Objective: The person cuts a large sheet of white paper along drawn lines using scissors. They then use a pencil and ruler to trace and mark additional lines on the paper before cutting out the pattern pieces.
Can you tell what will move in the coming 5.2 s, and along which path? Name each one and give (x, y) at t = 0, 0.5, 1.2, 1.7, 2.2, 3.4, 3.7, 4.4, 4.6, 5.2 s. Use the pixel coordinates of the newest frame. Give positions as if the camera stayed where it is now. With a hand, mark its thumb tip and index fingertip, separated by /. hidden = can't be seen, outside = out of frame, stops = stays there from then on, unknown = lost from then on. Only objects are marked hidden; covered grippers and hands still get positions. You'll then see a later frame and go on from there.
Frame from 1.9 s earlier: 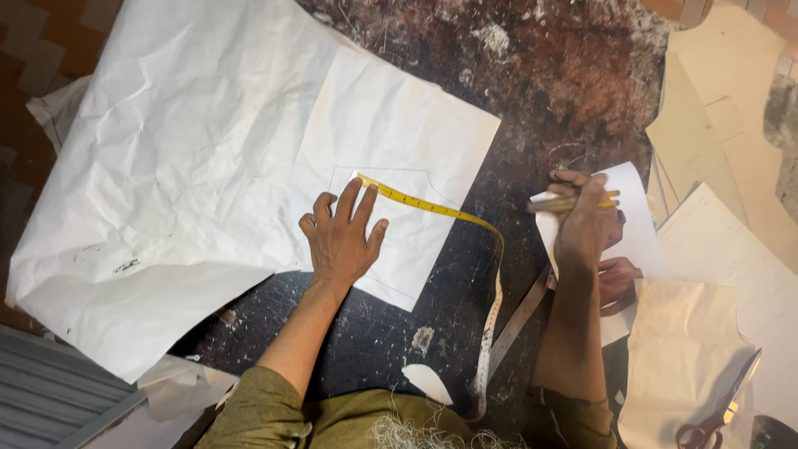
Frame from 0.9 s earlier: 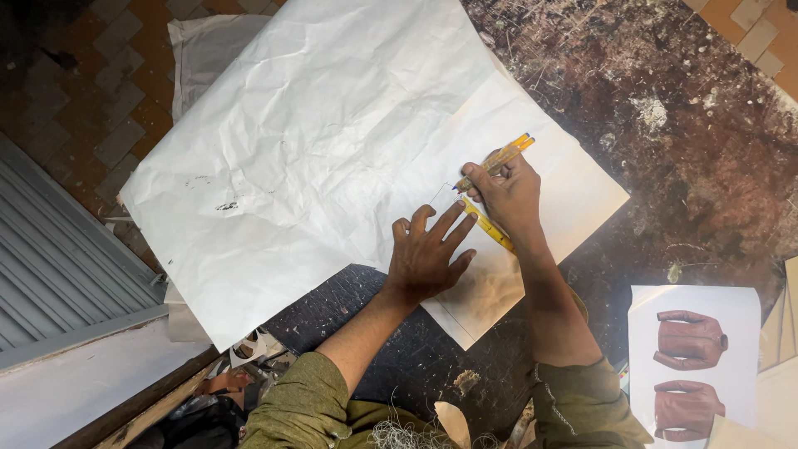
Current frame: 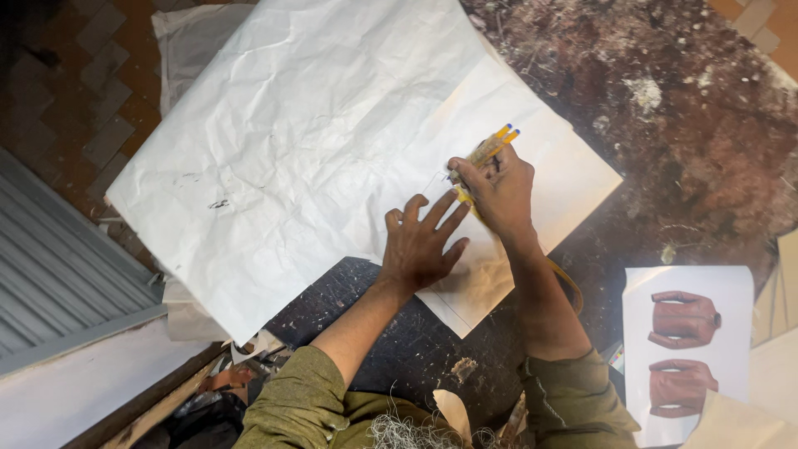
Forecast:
yellow and white measuring tape: (480, 215) (528, 286) (518, 294) (518, 291) (528, 316) (303, 351) (326, 314) stops
taped bundle of yellow pens: (485, 152) (705, 446) outside outside (651, 384) (512, 296) (521, 309) stops
printed sheet with brown jacket photos: (686, 353) (674, 347) (713, 350) outside outside stops
teal cardboard template with barcode label: hidden hidden outside outside outside (473, 330) (480, 295) (494, 271) (494, 273) (480, 259)
left hand: (465, 243)/(464, 203) (454, 237)/(453, 229) (449, 230)/(450, 230) (451, 232)/(451, 228) (432, 307)/(453, 290) (310, 285)/(348, 282) (414, 225)/(427, 201) (408, 236)/(430, 192) (409, 229)/(432, 189) (409, 228)/(432, 189)
right hand: (457, 160)/(473, 162) (677, 425)/(668, 437) (677, 422)/(672, 425) (790, 417)/(779, 422) (649, 388)/(671, 367) (489, 303)/(517, 273) (493, 303)/(532, 287) stops

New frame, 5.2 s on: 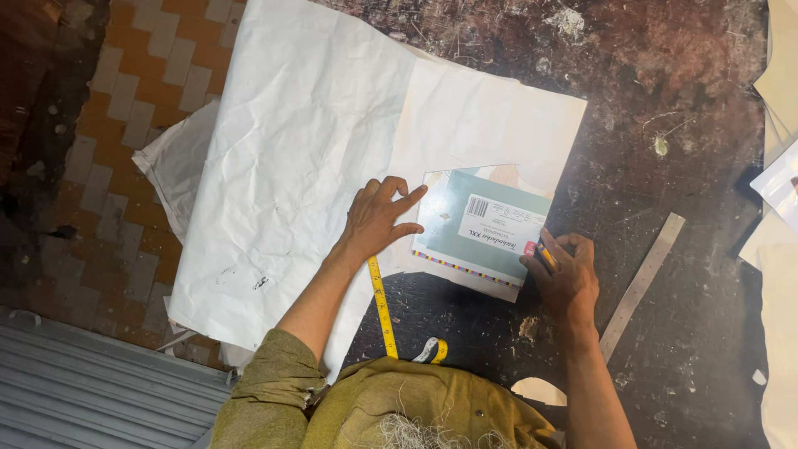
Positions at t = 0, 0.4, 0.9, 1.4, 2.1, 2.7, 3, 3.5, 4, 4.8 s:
teal cardboard template with barcode label: (481, 228) (493, 225) (494, 227) (499, 229) (497, 233) (490, 234) (488, 233) (490, 232) stops
left hand: (421, 232)/(424, 190) (420, 235)/(423, 192) (419, 237)/(423, 193) (419, 238)/(423, 193) (420, 236)/(426, 193) (426, 238)/(429, 194) (426, 238)/(429, 194) (426, 239)/(429, 194) (426, 238)/(429, 194) (492, 235)/(499, 209)
right hand: (523, 261)/(545, 231) (524, 263)/(545, 237) (522, 262)/(544, 238) (522, 264)/(544, 239) (524, 263)/(546, 236) (529, 263)/(544, 236) (530, 263)/(546, 235) (529, 263)/(548, 235) (528, 264)/(549, 237) (540, 252)/(555, 237)

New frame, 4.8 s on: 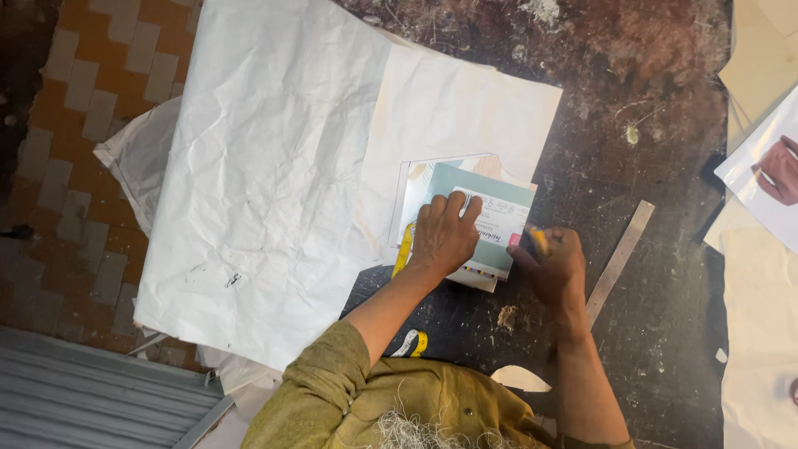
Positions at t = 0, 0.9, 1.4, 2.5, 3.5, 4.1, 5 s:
taped bundle of yellow pens: (537, 242) (406, 194) (396, 215) (488, 141) (539, 228) (758, 318) (758, 318)
teal cardboard template with barcode label: (471, 220) (490, 212) (493, 209) (480, 227) (481, 210) (712, 243) (712, 243)
left hand: (470, 225)/(477, 199) (481, 218)/(480, 185) (484, 220)/(485, 193) (475, 230)/(483, 193) (481, 217)/(469, 182) (425, 218)/(417, 191) (506, 225)/(494, 212)
right hand: (518, 241)/(532, 226) (404, 220)/(405, 206) (397, 242)/(404, 224) (463, 155)/(482, 142) (510, 232)/(509, 236) (724, 310)/(792, 311) (774, 329)/(784, 349)

